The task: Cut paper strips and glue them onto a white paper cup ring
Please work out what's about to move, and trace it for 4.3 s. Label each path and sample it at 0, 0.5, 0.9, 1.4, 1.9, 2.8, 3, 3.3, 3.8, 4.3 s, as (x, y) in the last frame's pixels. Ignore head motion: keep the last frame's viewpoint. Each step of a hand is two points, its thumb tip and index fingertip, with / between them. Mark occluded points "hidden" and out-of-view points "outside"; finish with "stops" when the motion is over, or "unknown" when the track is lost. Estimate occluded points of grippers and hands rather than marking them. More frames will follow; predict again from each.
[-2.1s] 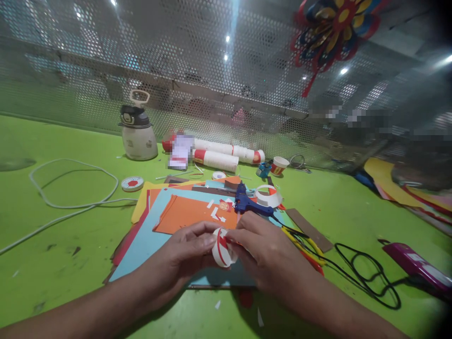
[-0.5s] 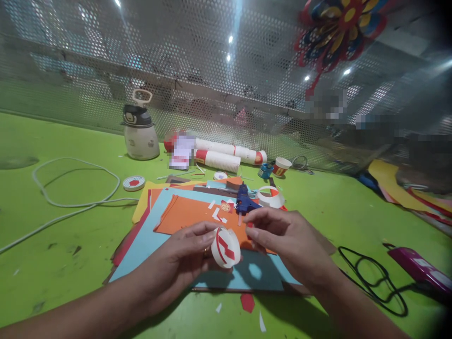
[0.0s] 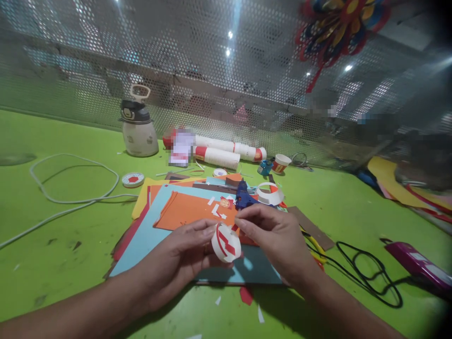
white paper cup base with red markings: (226, 243) (226, 242) (226, 242) (226, 243) (226, 244) (227, 247) (225, 245) (224, 242) (226, 254) (226, 261)
left hand: (218, 229)/(230, 232) (217, 229)/(228, 233) (217, 231)/(226, 233) (218, 231)/(229, 232) (219, 230)/(228, 232) (220, 236)/(230, 235) (219, 233)/(228, 234) (216, 230)/(227, 228) (220, 234)/(238, 242) (221, 234)/(240, 248)
right hand: (236, 221)/(236, 221) (238, 224)/(232, 216) (238, 224)/(231, 218) (240, 227)/(231, 222) (247, 221)/(242, 206) (236, 236)/(229, 203) (239, 234)/(234, 201) (254, 218)/(248, 197) (234, 236)/(227, 230) (239, 241)/(235, 252)

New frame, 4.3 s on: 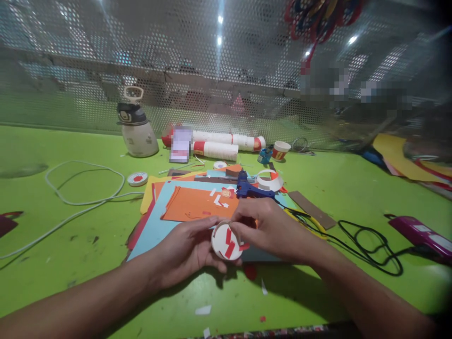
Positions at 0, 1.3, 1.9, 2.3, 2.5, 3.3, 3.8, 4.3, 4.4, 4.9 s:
white paper cup base with red markings: (227, 242) (212, 216) (212, 213) (207, 205) (207, 207) (209, 210) stops
blue hot glue gun: (248, 188) (244, 185) (277, 158) (276, 189) (273, 207) (265, 208) stops
left hand: (221, 219)/(239, 230) (209, 202)/(222, 205) (207, 201)/(221, 202) (199, 193)/(214, 193) (200, 194)/(217, 195) (202, 197)/(216, 198) stops
right hand: (238, 224)/(235, 234) (247, 193)/(246, 186) (270, 166)/(263, 164) (280, 197)/(261, 203) (280, 228)/(264, 230) (267, 222)/(263, 229) (270, 223)/(269, 234) (268, 223)/(271, 236) stops

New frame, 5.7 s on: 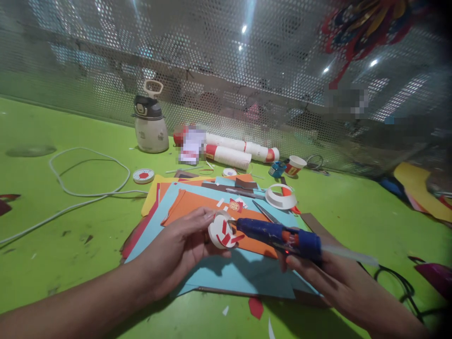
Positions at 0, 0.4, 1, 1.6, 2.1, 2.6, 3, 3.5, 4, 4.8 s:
white paper cup base with red markings: (222, 232) (222, 231) (223, 232) (221, 232) (221, 232) (220, 234) (220, 234) (223, 240) stops
blue hot glue gun: (282, 239) (288, 239) (283, 240) (291, 241) (291, 238) (304, 202) (287, 192) (356, 177) (329, 186) (308, 193)
wide paper cup ring: (280, 197) (280, 197) (280, 197) (280, 197) (280, 197) (280, 197) (280, 197) (336, 165) (292, 202) (225, 205)
left hand: (215, 215)/(229, 216) (215, 213)/(230, 216) (216, 215)/(230, 217) (214, 215)/(230, 218) (215, 215)/(230, 218) (216, 215)/(230, 218) (216, 215)/(230, 216) (220, 223)/(232, 224) stops
right hand: (286, 257)/(285, 272) (292, 258)/(286, 268) (287, 259)/(284, 268) (296, 265)/(282, 266) (296, 261)/(284, 264) (297, 209)/(296, 207) (285, 196)/(286, 189) (341, 184)/(349, 173) (319, 190)/(319, 186) (310, 194)/(310, 187)

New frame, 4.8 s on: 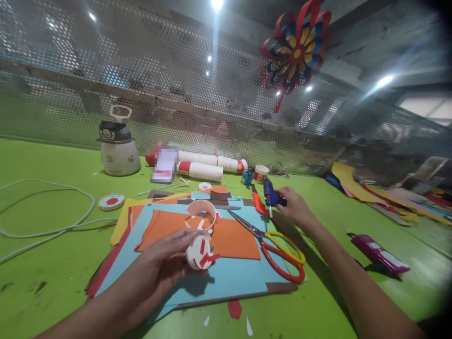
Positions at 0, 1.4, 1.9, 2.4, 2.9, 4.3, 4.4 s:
white paper cup base with red markings: (200, 252) (202, 253) (202, 252) (204, 253) (203, 256) (207, 273) (206, 273)
blue hot glue gun: (271, 196) (273, 202) (268, 190) (270, 201) (263, 210) stops
orange utility knife: (258, 201) (258, 197) (253, 193) (251, 197) stops
left hand: (195, 235)/(206, 232) (199, 232)/(210, 232) (199, 234)/(210, 230) (200, 236)/(212, 234) (197, 240)/(209, 237) (204, 251)/(215, 257) (205, 250)/(217, 259)
right hand: (272, 197)/(272, 190) (272, 206)/(270, 200) (268, 193)/(267, 188) (271, 205)/(270, 200) (270, 201)/(270, 201) (222, 267)/(220, 275) (222, 267)/(223, 278)

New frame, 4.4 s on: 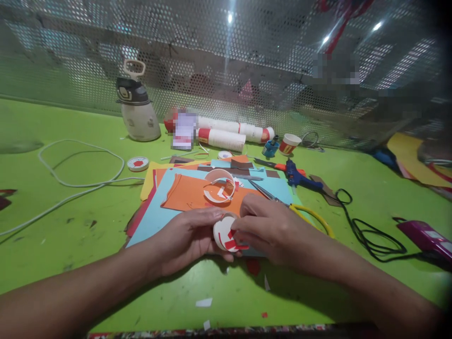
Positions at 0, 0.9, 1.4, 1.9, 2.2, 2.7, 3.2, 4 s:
right hand: (242, 231)/(243, 240) (239, 232)/(237, 237) (260, 211)/(260, 217) (245, 220)/(233, 207) (244, 222)/(229, 208) (245, 222)/(229, 207) (245, 224)/(226, 202) (245, 223)/(224, 203)

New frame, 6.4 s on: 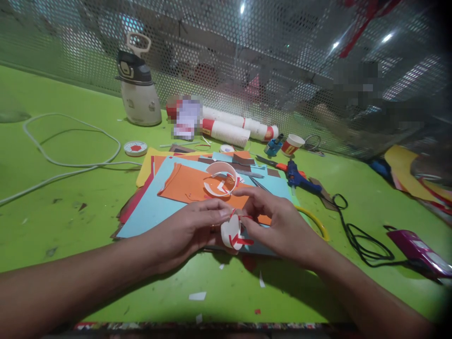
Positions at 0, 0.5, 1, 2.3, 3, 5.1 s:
white paper cup base with red markings: (231, 233) (230, 230) (228, 233) (233, 209) (220, 193) (222, 198)
blue hot glue gun: (299, 178) (299, 178) (299, 178) (299, 178) (297, 167) (283, 208)
left hand: (233, 214)/(241, 216) (231, 209)/(238, 216) (230, 207)/(248, 228) (224, 196)/(240, 192) (214, 182)/(228, 179) (215, 184)/(228, 186)
right hand: (245, 218)/(231, 196) (245, 220)/(230, 196) (240, 219)/(236, 225) (270, 181)/(268, 193) (281, 176)/(281, 177) (305, 227)/(288, 200)

